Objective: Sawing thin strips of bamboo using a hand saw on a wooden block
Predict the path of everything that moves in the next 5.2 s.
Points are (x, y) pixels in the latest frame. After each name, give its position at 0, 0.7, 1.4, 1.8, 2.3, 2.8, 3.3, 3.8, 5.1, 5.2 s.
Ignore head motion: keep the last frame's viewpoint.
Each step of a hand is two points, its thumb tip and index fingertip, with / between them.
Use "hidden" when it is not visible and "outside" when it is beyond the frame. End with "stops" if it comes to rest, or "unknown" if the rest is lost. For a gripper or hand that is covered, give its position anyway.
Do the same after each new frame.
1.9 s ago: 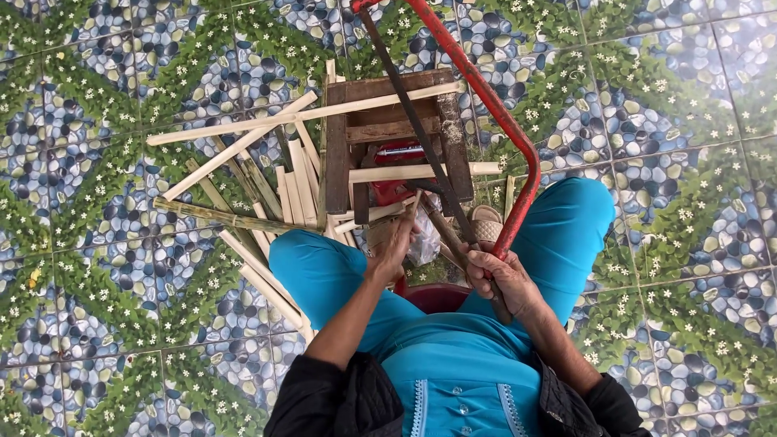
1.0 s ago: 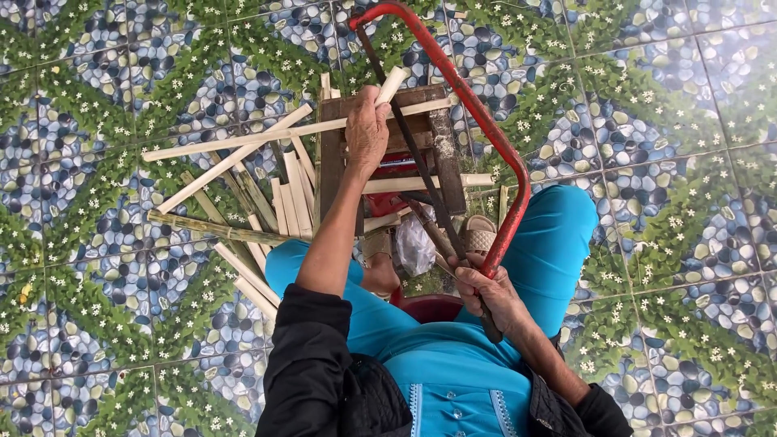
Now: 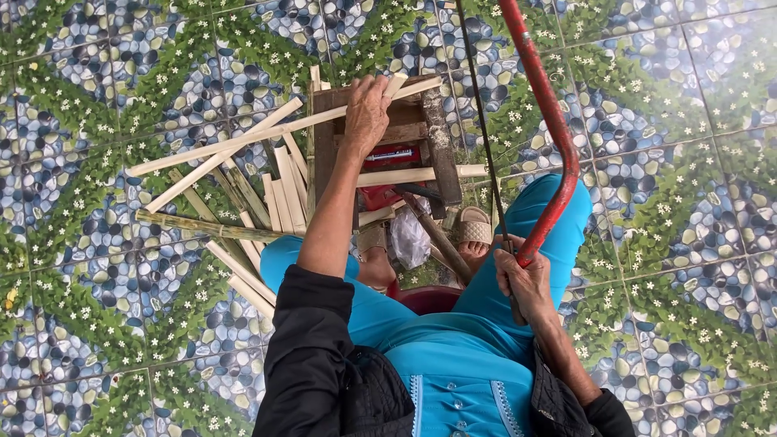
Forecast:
red bow saw: (549, 103) (507, 94) (472, 111) (471, 110) (465, 112) (493, 114) (479, 119) (479, 118) (466, 120) (464, 120)
left hand: (382, 99)/(386, 82) (394, 110)/(397, 106) (395, 112)/(394, 109) (394, 114)/(392, 113) (387, 123)/(394, 106) stops
right hand: (498, 251)/(495, 239) (492, 229)/(494, 229) (469, 243)/(476, 246) (457, 242)/(459, 247) (457, 244)/(457, 236) (468, 242)/(470, 231) (456, 243)/(460, 244) (459, 241)/(462, 238) (454, 252)/(456, 234) (452, 252)/(455, 234)

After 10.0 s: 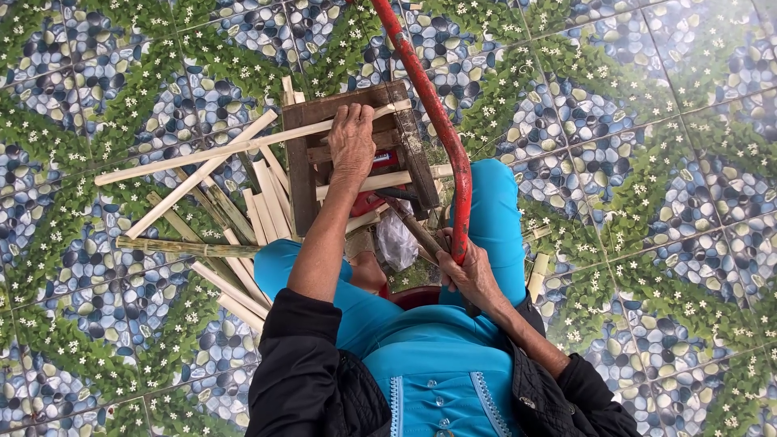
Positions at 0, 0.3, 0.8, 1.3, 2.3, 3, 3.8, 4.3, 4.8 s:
red bow saw: (439, 119) (440, 121) (440, 119) (439, 118) (439, 117) (439, 119) (429, 118) (447, 126) (453, 128)
right hand: (439, 255)/(438, 235) (439, 255)/(438, 236) (439, 255)/(438, 235) (438, 254)/(437, 235) (439, 254)/(439, 236) (441, 255)/(440, 235) (437, 255)/(459, 222) (439, 253)/(451, 233) (435, 262)/(448, 249)

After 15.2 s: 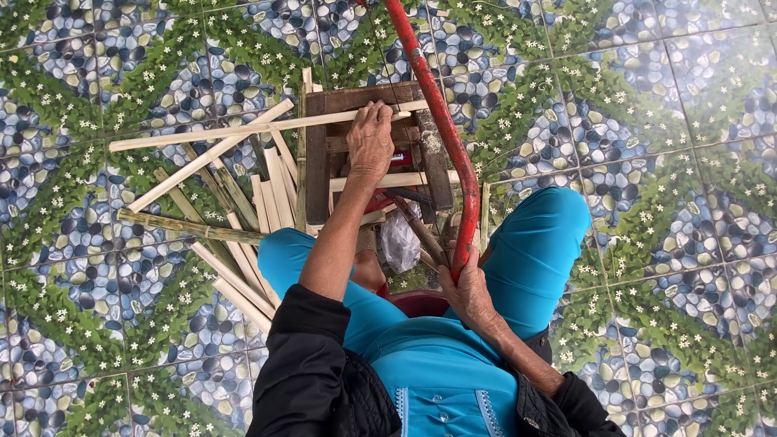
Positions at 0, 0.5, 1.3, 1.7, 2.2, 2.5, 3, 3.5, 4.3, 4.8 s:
short pale bamboo piece: (371, 121) (370, 120) (327, 91) (368, 199) (388, 194) (389, 166) hidden hidden hidden hidden
left hand: (386, 121)/(387, 117) (388, 117)/(385, 116) (321, 83)/(321, 79) (372, 183)/(376, 182) (383, 179)/(382, 183) (373, 153)/(374, 159) (364, 149)/(370, 144) (360, 143)/(359, 143) (360, 144)/(357, 138) (385, 164)/(381, 157)

